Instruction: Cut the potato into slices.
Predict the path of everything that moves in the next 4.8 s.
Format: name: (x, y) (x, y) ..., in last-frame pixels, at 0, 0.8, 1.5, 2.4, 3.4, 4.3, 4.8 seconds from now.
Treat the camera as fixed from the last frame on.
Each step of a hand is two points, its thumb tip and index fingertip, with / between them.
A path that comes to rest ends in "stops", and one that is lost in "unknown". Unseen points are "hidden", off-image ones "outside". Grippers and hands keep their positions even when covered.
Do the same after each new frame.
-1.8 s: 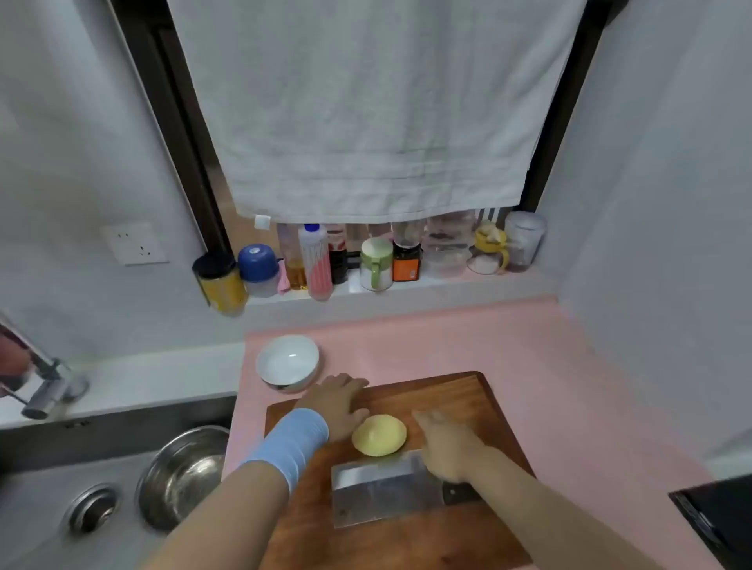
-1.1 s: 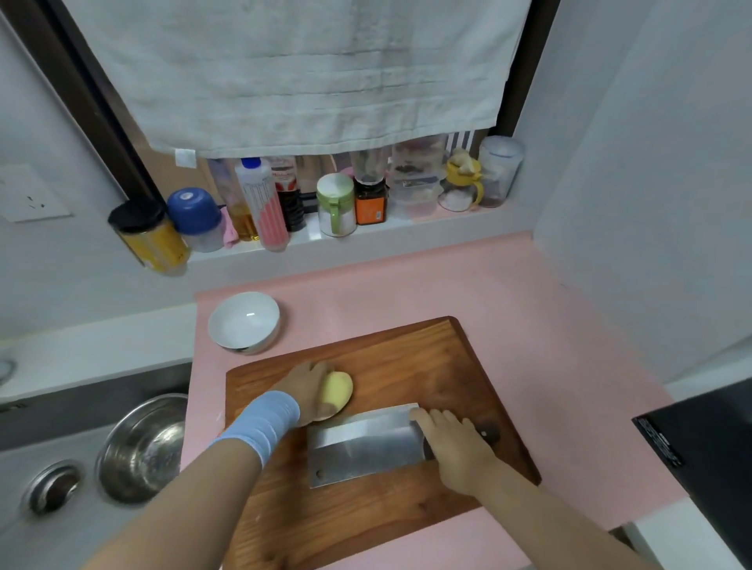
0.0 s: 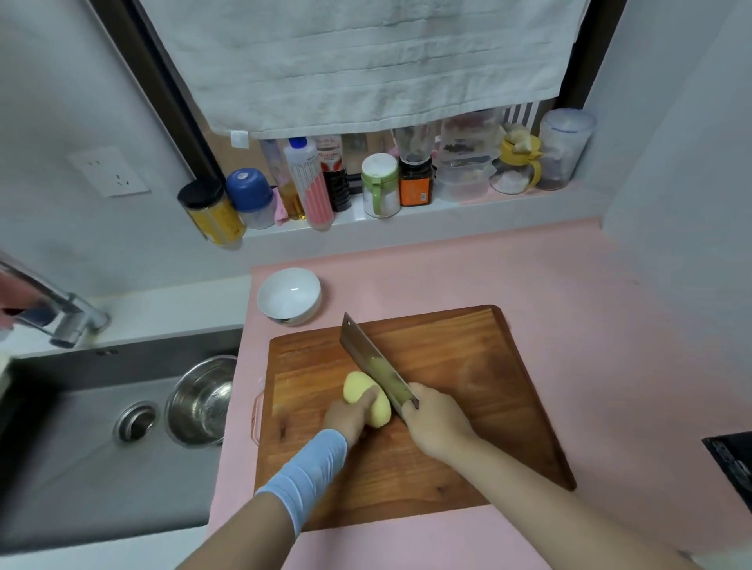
steel cleaver: (376, 363) (352, 374) (353, 372) (343, 374) (353, 369) stops
left hand: (377, 387)/(357, 409) (367, 427)/(364, 401) (368, 422)/(361, 400) stops
right hand: (410, 399)/(398, 407) (389, 399)/(381, 404) (390, 392)/(386, 397) (394, 391)/(387, 392) (403, 385)/(414, 396) (404, 389)/(416, 401) (397, 390)/(407, 400)

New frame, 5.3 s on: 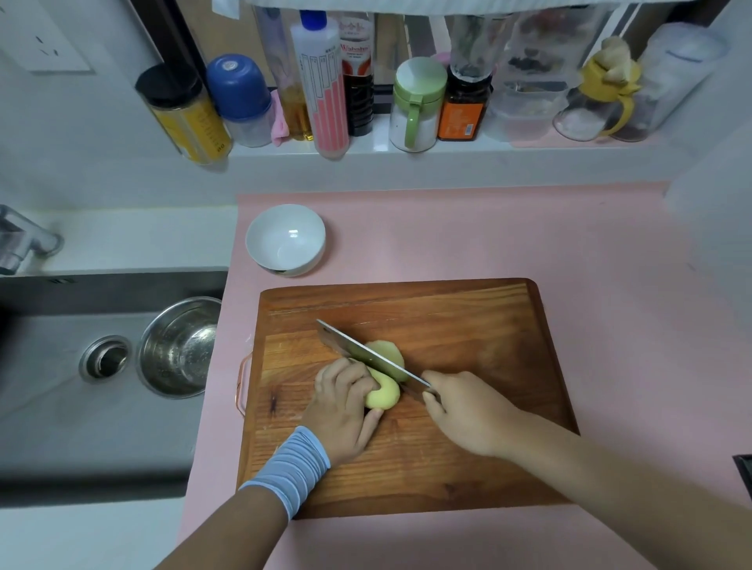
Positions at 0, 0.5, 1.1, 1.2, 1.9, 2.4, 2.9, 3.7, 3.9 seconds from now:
steel cleaver: (371, 358) (408, 316) (430, 300) (432, 298) (406, 306) (409, 312) (447, 324) (416, 340) (415, 343)
peeled potato: (376, 389) (378, 382) (394, 397) (388, 390) (388, 390) (387, 389) (394, 358) (407, 360) (408, 360)
oval potato slice: (385, 356) (385, 356) (392, 357) (393, 357) (327, 325) (319, 333) stops
left hand: (380, 404)/(373, 382) (386, 397)/(387, 362) (419, 395)/(421, 372) (390, 354)/(407, 348) (319, 328)/(320, 325) (378, 423)/(391, 358) (397, 389)/(388, 331) (409, 371)/(407, 359) (407, 372)/(407, 356)
right hand: (425, 392)/(435, 403) (452, 353)/(461, 377) (468, 336)/(478, 362) (470, 334)/(480, 361) (441, 344)/(449, 367) (446, 351)/(449, 376) (482, 369)/(485, 395) (460, 380)/(446, 356) (459, 385)/(446, 355)

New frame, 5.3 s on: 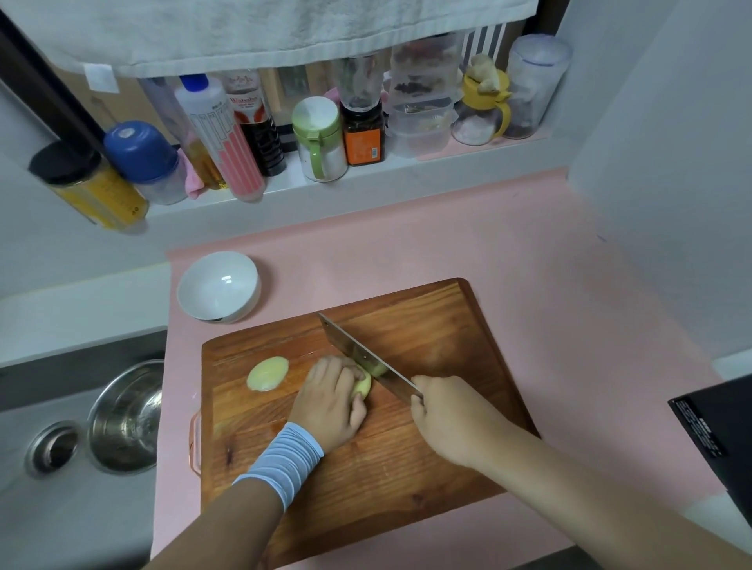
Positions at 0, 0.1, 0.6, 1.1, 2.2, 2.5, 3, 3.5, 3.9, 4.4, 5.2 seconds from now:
steel cleaver: (368, 358) (360, 355) (365, 359) (358, 368) (351, 354) (350, 354) (358, 363) (359, 363) (355, 359) (350, 370) (355, 362)
right hand: (412, 392)/(418, 413) (403, 386)/(406, 406) (405, 392)/(404, 404) (404, 403)/(393, 393) (397, 389)/(401, 405) (394, 388)/(397, 402) (403, 397)/(404, 412) (400, 398)/(401, 407) (400, 397)/(395, 403) (397, 408)/(391, 407) (403, 397)/(405, 411)

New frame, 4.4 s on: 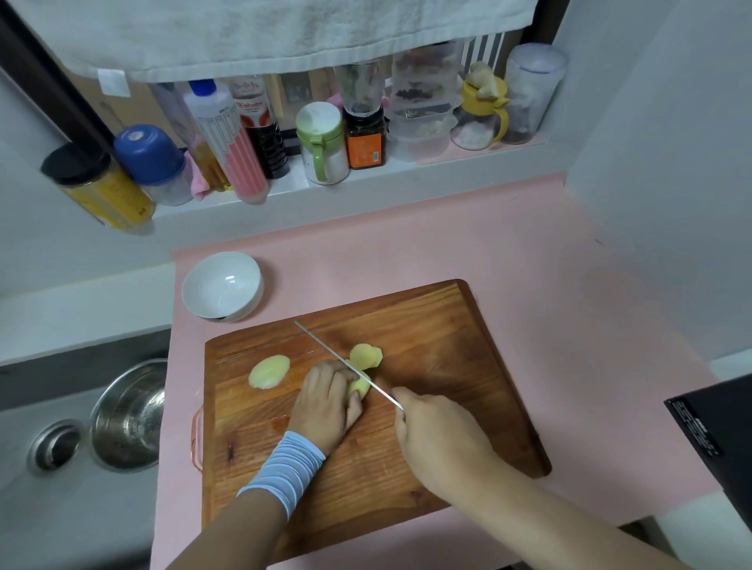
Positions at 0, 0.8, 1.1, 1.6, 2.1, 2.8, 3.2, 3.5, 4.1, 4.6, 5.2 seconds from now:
steel cleaver: (350, 365) (356, 358) (357, 358) (347, 351) (348, 355) (348, 355) (344, 353) (346, 358) (347, 366) (386, 306) (383, 319)
left hand: (355, 389)/(350, 377) (353, 388)/(349, 376) (354, 387)/(349, 375) (354, 386)/(348, 375) (354, 387)/(349, 375) (354, 388)/(349, 377) (352, 398)/(352, 380) (351, 398)/(348, 383) (351, 398)/(349, 380) (386, 397)/(384, 365) (360, 367)/(355, 365)
right hand: (397, 403)/(390, 402) (402, 393)/(405, 407) (401, 393)/(401, 406) (390, 384)/(390, 397) (392, 390)/(393, 404) (388, 390)/(391, 402) (386, 386)/(384, 397) (390, 394)/(384, 400) (391, 400)/(385, 404) (417, 349)/(407, 365) (417, 360)/(412, 380)

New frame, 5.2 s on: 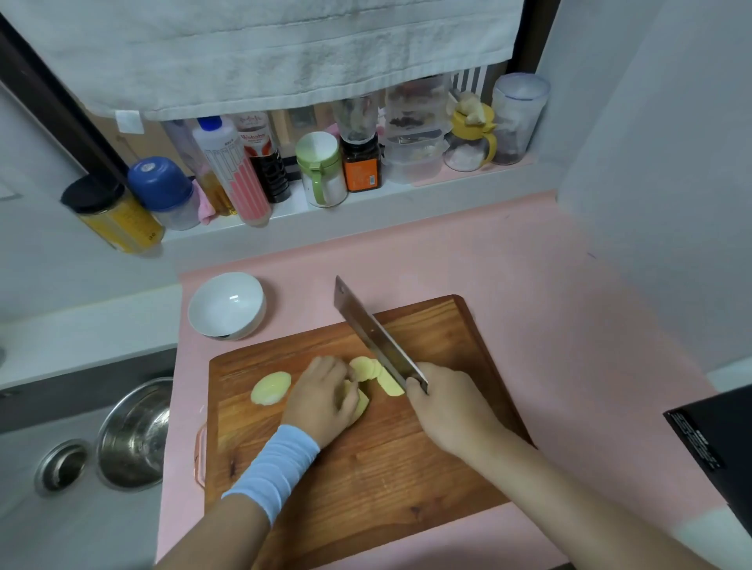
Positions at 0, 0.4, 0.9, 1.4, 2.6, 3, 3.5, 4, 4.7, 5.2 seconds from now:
steel cleaver: (377, 335) (327, 380) (337, 377) (341, 370) (342, 372) (345, 370) (330, 379) (336, 375) stops
left hand: (357, 382)/(353, 380) (345, 405)/(339, 396) (345, 403)/(342, 392) stops
right hand: (410, 374)/(406, 394) (376, 411)/(372, 416) (381, 412)/(381, 421) (388, 406)/(392, 425) (383, 407)/(386, 423) (383, 404)/(385, 416) (379, 416)/(369, 413) (381, 413)/(381, 426) stops

